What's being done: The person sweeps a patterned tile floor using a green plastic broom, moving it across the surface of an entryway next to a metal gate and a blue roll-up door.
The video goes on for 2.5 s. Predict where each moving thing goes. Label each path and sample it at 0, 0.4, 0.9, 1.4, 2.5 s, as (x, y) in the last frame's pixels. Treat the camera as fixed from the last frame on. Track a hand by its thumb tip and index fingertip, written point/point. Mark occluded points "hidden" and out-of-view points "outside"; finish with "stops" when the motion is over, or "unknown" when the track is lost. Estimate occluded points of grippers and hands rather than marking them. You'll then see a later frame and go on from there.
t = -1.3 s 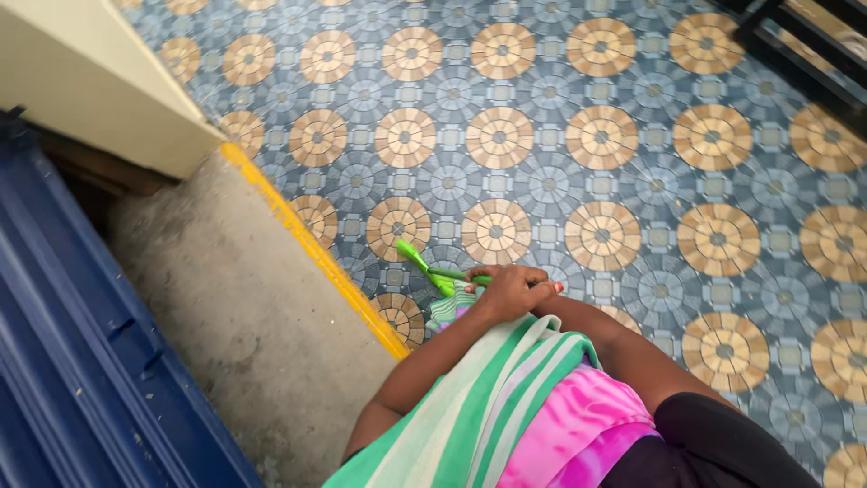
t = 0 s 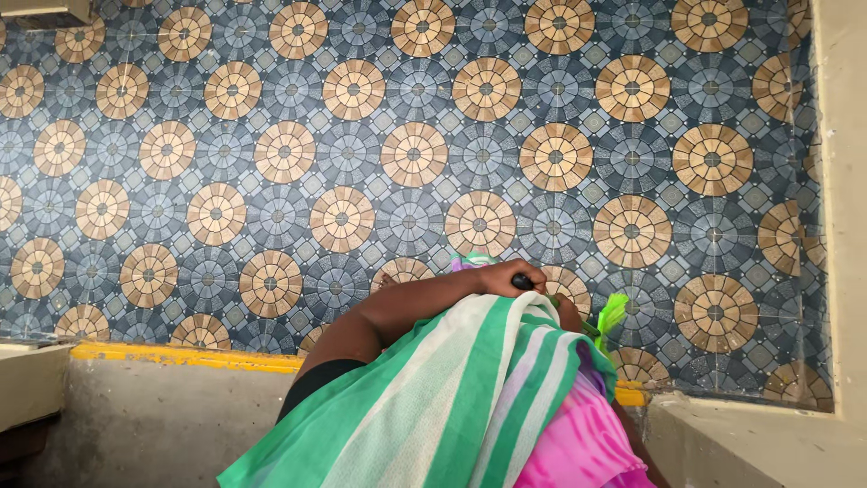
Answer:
green plastic broom: (600, 325) (532, 246) (370, 254) (422, 205) (611, 253)
left hand: (534, 297)/(533, 295) (507, 278)/(490, 279) (438, 278)/(420, 283) (507, 254)/(498, 248) (561, 232)/(552, 237)
right hand: (537, 311)/(549, 305) (486, 264)/(495, 251) (398, 290)/(396, 277) (456, 238)/(457, 230) (544, 236)/(553, 231)

